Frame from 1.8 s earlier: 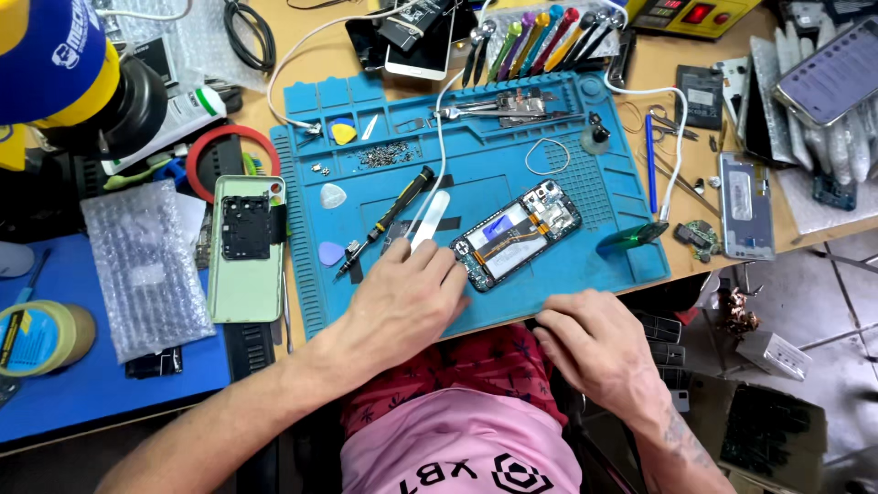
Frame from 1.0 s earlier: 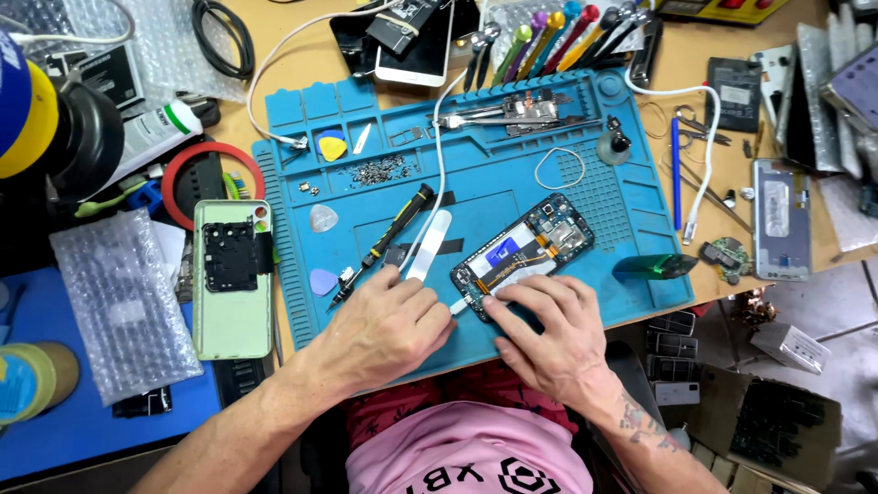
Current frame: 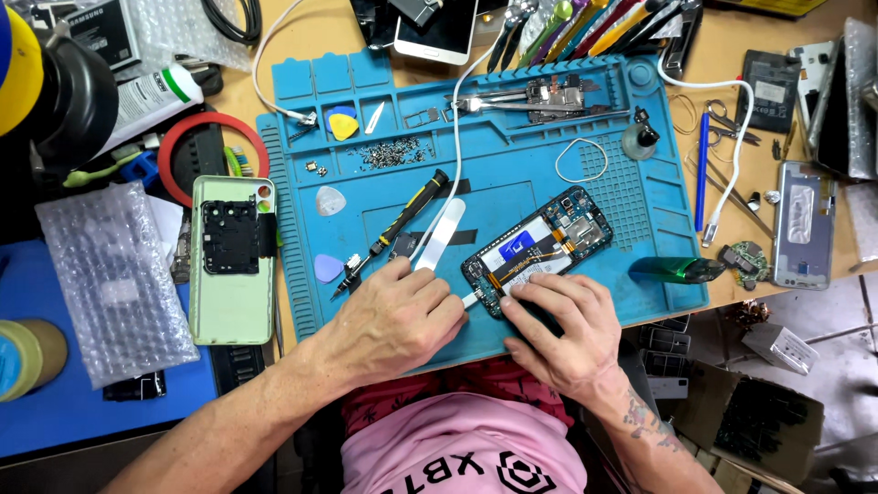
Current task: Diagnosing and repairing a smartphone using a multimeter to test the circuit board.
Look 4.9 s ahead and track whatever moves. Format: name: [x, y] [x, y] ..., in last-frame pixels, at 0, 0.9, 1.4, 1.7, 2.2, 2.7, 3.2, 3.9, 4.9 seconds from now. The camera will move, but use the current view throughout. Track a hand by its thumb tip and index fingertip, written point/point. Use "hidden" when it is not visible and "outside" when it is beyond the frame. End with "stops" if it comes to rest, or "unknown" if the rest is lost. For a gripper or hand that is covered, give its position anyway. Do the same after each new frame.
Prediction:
opened smartphone: [536, 251] [535, 249] [536, 250] [539, 255] [511, 271] [511, 277] [507, 281] [502, 287] [502, 287]
white USB charging cable: [457, 176] [456, 173] [457, 172] [459, 172] [450, 174] [448, 161] [436, 173] stops
small black phone speaker cover: [405, 244] [405, 244] [405, 244] [405, 244] [405, 244] [407, 247] [262, 304] hidden hidden
black and yellow screwdriver: [398, 226] [398, 226] [398, 226] [398, 226] [398, 226] [398, 226] [398, 226] [382, 235] [430, 207]
left hand: [465, 307]/[440, 318] [464, 308]/[440, 315] [464, 307]/[439, 309] [466, 308]/[440, 310] [399, 302]/[381, 303] [398, 274]/[374, 275] [220, 315]/[223, 327] [324, 286]/[316, 277] [347, 228]/[327, 233]
right hand: [505, 341]/[500, 305] [506, 333]/[494, 303] [509, 336]/[496, 300] [508, 328]/[508, 285] [500, 322]/[537, 250] [486, 332]/[510, 248] [494, 329]/[507, 256] [492, 326]/[502, 257] [491, 328]/[500, 264]

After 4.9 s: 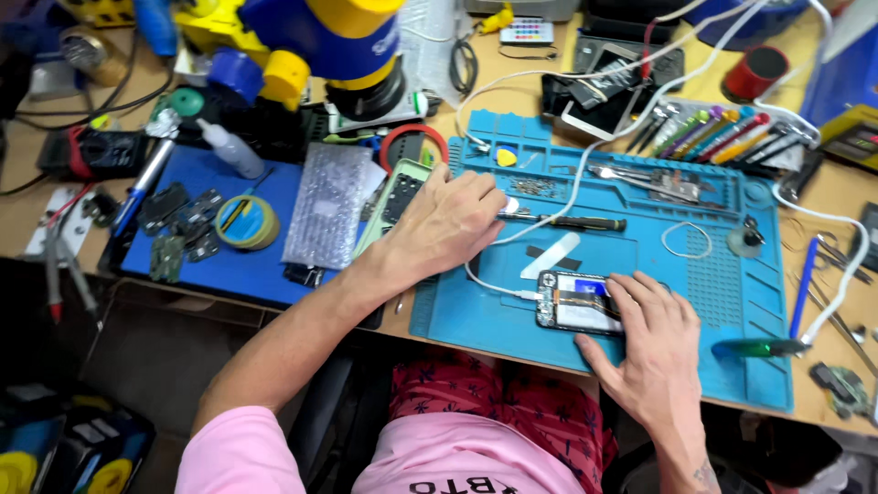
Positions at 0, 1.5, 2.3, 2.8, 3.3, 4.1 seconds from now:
black digital multimeter: [93, 152] hidden [476, 470] [379, 394] [446, 399] [501, 456]
right hand: [581, 335]/[606, 283] [506, 438]/[523, 351] [597, 483]/[581, 444] unknown

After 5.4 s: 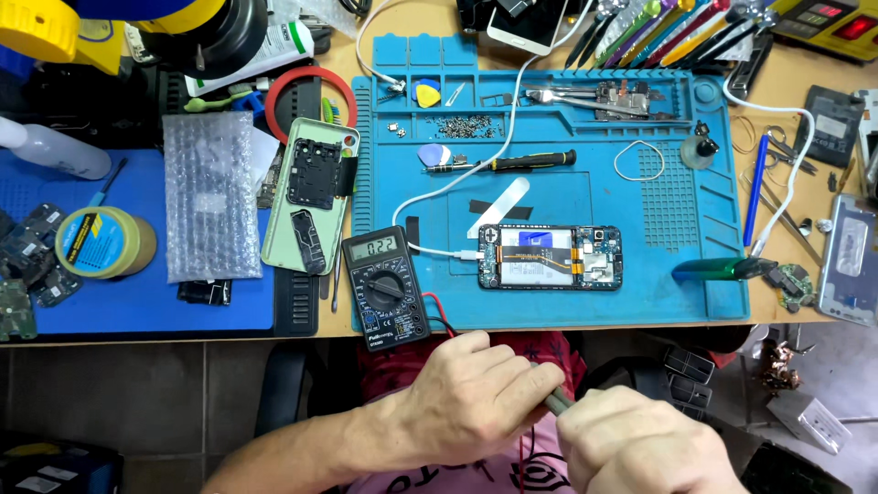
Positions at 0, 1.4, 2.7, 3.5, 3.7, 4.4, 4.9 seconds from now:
test probe with red lead: hidden [592, 279] [580, 290] stops
test probe with black lead: [557, 403] [469, 310] [470, 319] [476, 322] stops
left hand: [553, 391]/[550, 379] [486, 305]/[483, 297] [489, 305]/[484, 299] [495, 315]/[493, 300] stops
right hand: outside [581, 285]/[569, 281] [559, 290]/[554, 293] stops

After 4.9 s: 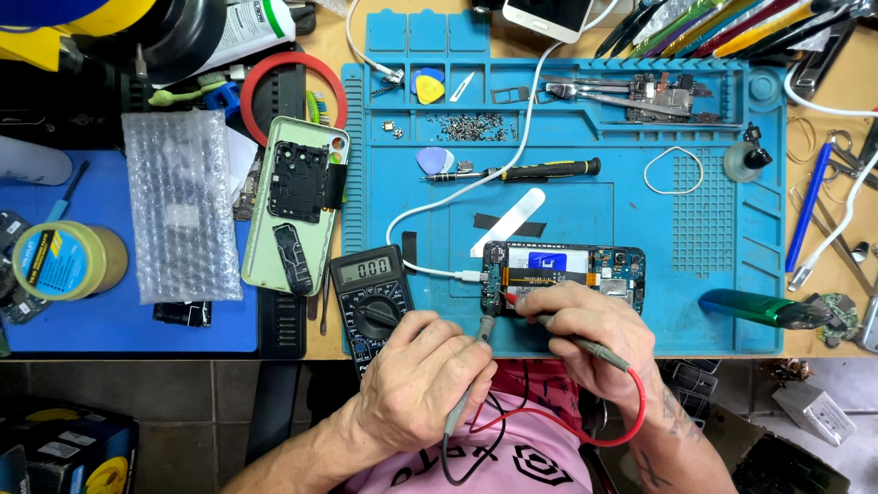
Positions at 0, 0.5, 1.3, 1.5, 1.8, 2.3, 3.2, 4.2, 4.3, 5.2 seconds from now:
test probe with red lead: [579, 340] [578, 342] [577, 345] [576, 346] [575, 351] [575, 353] [576, 354] [576, 356] [576, 357] [574, 305]
right hand: [560, 343]/[551, 332] [559, 344]/[550, 332] [556, 346]/[547, 334] [555, 348]/[547, 335] [554, 351]/[546, 338] [555, 352]/[545, 339] [554, 352]/[544, 340] [554, 356]/[544, 339] [553, 356]/[543, 341] [537, 308]/[532, 297]

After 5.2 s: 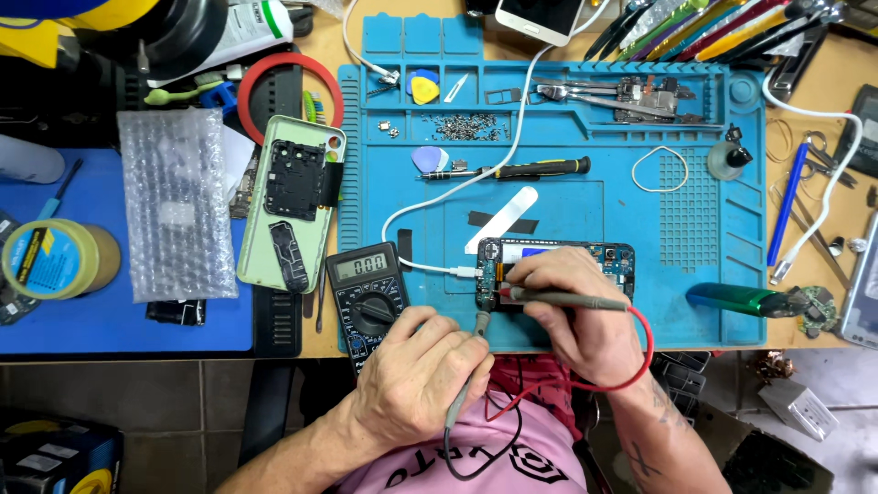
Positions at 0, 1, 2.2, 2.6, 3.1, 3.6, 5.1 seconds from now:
test probe with red lead: [565, 298] [562, 296] [558, 316] [561, 311] [561, 310] [560, 316] [557, 318]

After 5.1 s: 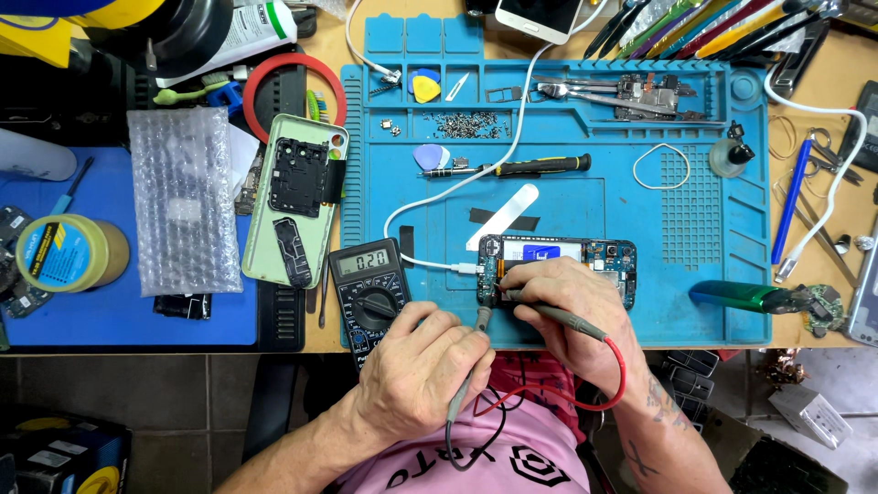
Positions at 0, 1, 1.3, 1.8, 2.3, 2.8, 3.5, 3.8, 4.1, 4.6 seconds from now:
test probe with red lead: [557, 314] [559, 311] [560, 309] [558, 309] [556, 313] [537, 270] stops
left hand: [491, 349]/[484, 341] [490, 350]/[483, 342] [488, 348]/[483, 343] [488, 351]/[483, 342] [489, 358]/[484, 344] [480, 374]/[479, 350] [472, 375]/[472, 352] [472, 376]/[473, 351] [474, 374]/[475, 350] [478, 368]/[476, 346]
right hand: [520, 307]/[513, 298] [521, 303]/[519, 294] [521, 303]/[518, 295] [520, 301]/[514, 293] [523, 306]/[518, 300] [538, 261]/[507, 236] [526, 264]/[490, 249] [522, 265]/[491, 257] [527, 264]/[493, 247] [542, 271]/[510, 260]

